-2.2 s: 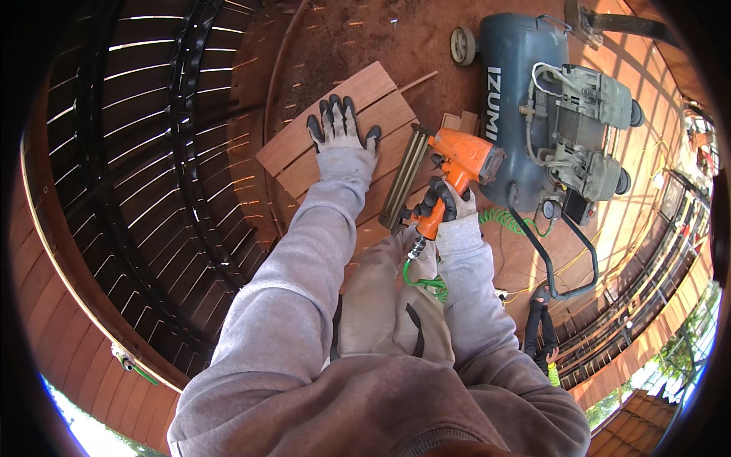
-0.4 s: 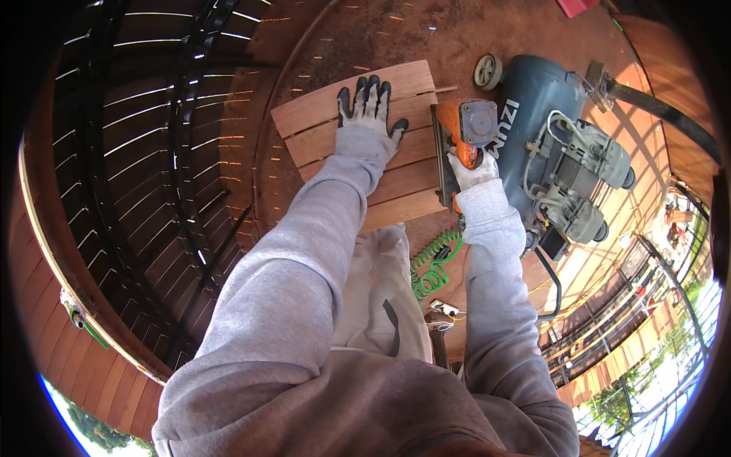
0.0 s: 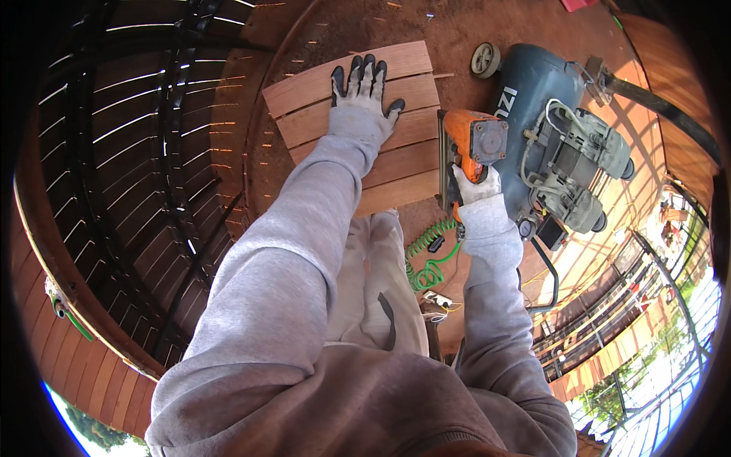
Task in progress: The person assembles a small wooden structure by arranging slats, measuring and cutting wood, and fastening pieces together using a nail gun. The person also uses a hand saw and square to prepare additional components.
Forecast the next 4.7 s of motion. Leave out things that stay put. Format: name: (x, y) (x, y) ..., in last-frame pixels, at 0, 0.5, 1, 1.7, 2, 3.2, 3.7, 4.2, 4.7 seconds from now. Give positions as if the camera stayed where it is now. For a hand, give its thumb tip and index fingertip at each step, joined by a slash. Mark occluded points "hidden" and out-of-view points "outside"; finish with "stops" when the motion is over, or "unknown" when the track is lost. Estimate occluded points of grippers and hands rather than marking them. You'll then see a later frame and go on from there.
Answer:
orange pneumatic nail gun: (471, 146) (469, 146) (470, 169) (474, 210) (475, 222) (462, 190) (467, 180) (470, 198) (473, 216)
right hand: (451, 167)/(464, 157) (449, 165)/(460, 158) (450, 188)/(463, 181) (457, 221)/(462, 213) (462, 229)/(459, 212) (443, 211)/(450, 202) (448, 200)/(460, 191) (451, 218)/(464, 210) (452, 234)/(463, 226)

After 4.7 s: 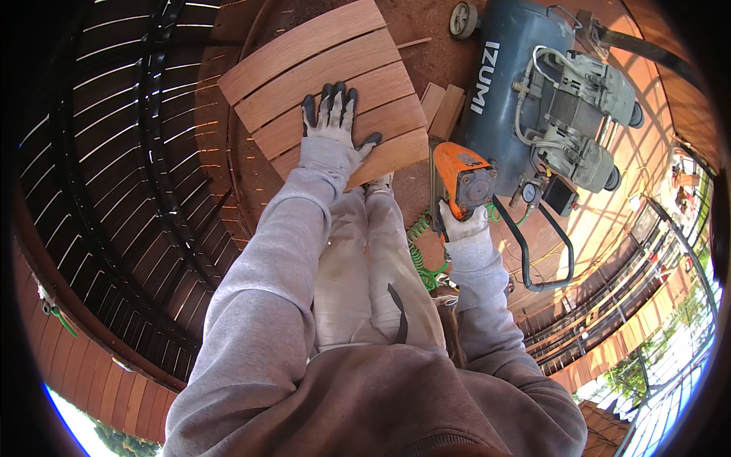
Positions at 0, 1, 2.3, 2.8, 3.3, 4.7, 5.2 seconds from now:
orange pneumatic nail gun: (463, 181) (442, 199) (459, 199) (399, 225) (406, 225) (423, 213) (401, 189)
left hand: (376, 137)/(350, 88) (357, 178)/(357, 136) (360, 178)/(357, 135) (357, 183)/(364, 135) (397, 158)/(419, 123) (395, 161)/(400, 118) (383, 150)/(393, 117)
right hand: (440, 203)/(452, 193) (428, 221)/(440, 211) (440, 222)/(450, 209) (403, 247)/(411, 236) (402, 242)/(420, 224) (413, 231)/(425, 212) (407, 216)/(415, 201)

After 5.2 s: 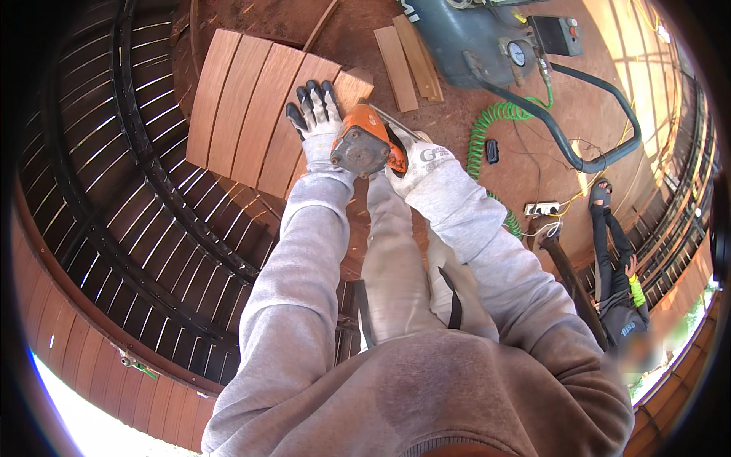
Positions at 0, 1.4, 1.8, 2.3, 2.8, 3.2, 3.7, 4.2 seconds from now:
orange pneumatic nail gun: (368, 142) (350, 160) (356, 187) (415, 193) (461, 205) (453, 208) (446, 187) (430, 124)
left hand: (347, 117)/(326, 85) (312, 144)/(283, 122) (307, 143)/(279, 122) (314, 140)/(283, 118) (343, 154)/(294, 119) (341, 154)/(294, 120) (287, 133)/(249, 114) (279, 135)/(244, 116)
right hand: (391, 163)/(395, 143) (371, 185)/(382, 161) (375, 211)/(386, 183) (428, 211)/(437, 189) (473, 222)/(483, 200) (460, 223)/(473, 203) (449, 204)/(463, 182) (433, 153)/(443, 132)

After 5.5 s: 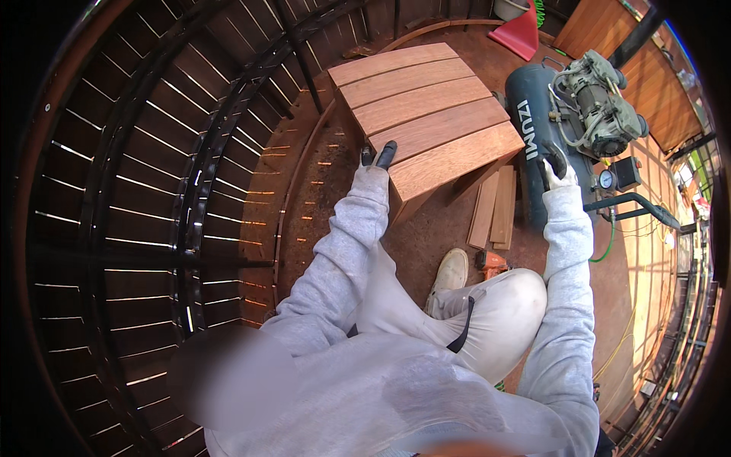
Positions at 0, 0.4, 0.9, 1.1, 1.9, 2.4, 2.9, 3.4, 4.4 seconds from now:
slatted wooden stool: (423, 120) (421, 120) (465, 185) (463, 193) (431, 148) (419, 156) (416, 152) (415, 142) (414, 120)
left hand: (391, 152)/(376, 146) (405, 157)/(379, 149) (387, 193)/(405, 181) (368, 174)/(401, 166) (335, 123)/(350, 106) (348, 96)/(352, 83) (343, 201)/(345, 184) (351, 207)/(350, 189) (352, 135)/(345, 115)
right hand: (542, 163)/(547, 147) (507, 135)/(522, 123) (537, 146)/(548, 154) (540, 176)/(552, 161) (530, 135)/(536, 121) (498, 120)/(498, 116) (507, 146)/(503, 142) (504, 137)/(497, 134) (499, 114)/(491, 113)

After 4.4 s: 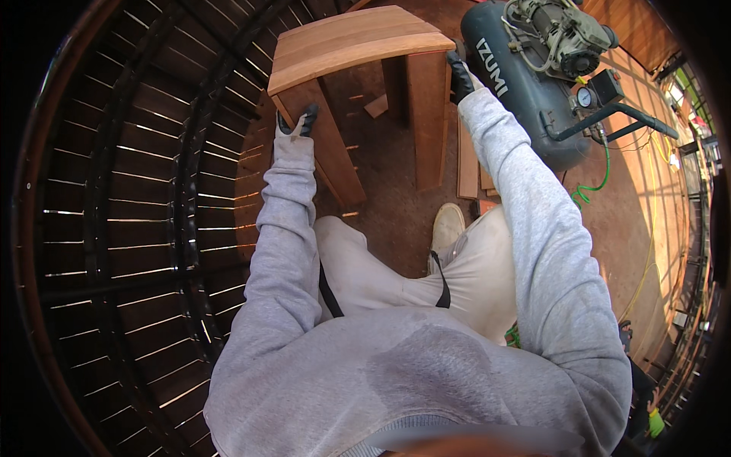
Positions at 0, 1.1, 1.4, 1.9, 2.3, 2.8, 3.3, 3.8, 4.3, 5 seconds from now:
slatted wooden stool: (363, 86) (381, 111) (374, 129) (373, 127) (374, 120) (364, 143) (377, 160) (380, 158) (383, 154) (377, 159)
wooden slat: (487, 178) (487, 178) (487, 178) (487, 178) (487, 178) (487, 178) (487, 178) (487, 178) (481, 139) (304, 153)
left hand: (305, 118)/(294, 101) (279, 71)/(274, 60) (281, 88)/(276, 77) (336, 233)/(334, 207) (327, 218)/(321, 195) (310, 240)/(302, 222) (310, 211)/(313, 193) (301, 180)/(302, 175) (285, 179)/(294, 175) (322, 180)/(322, 138)
right hand: (447, 56)/(442, 58) (457, 55)/(452, 66) (433, 64)/(429, 74) (420, 55)/(413, 61) (426, 156)/(436, 143) (424, 172)/(427, 169) (430, 175)/(427, 179) (457, 158)/(452, 162) (469, 182)/(488, 171) (501, 155)/(476, 133)

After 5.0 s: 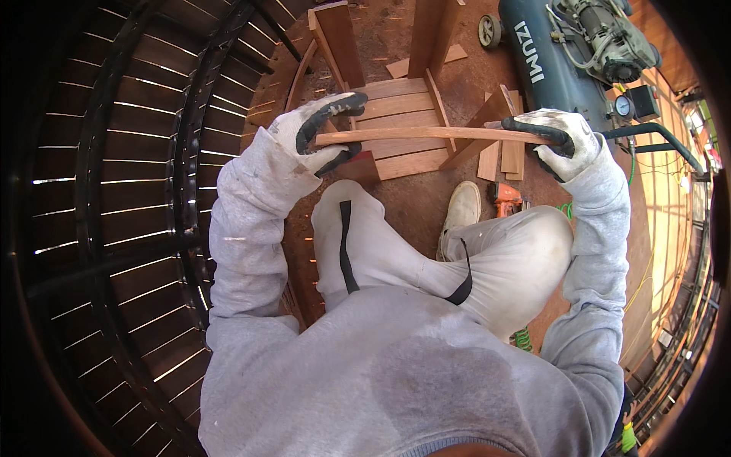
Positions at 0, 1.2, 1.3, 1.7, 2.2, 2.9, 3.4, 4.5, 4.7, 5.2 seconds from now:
wooden slat: (432, 134) (433, 120) (435, 118) (432, 122) (474, 202) (435, 85) (412, 114) (410, 126) stops
left hand: (349, 148)/(353, 100) (339, 152)/(345, 126) (347, 146)/(353, 123) (344, 153)/(346, 126) (360, 235)/(375, 208) (328, 92)/(328, 67) (355, 142)/(362, 133) (353, 152)/(355, 145) stops
right hand: (543, 148)/(523, 120) (533, 104)/(530, 83) (543, 107)/(535, 86) (542, 108)/(542, 87) (584, 186)/(580, 159) (600, 117)/(597, 91) (474, 115)/(468, 108) (466, 136)/(460, 128) (463, 135)/(458, 127) (459, 134)/(454, 126)

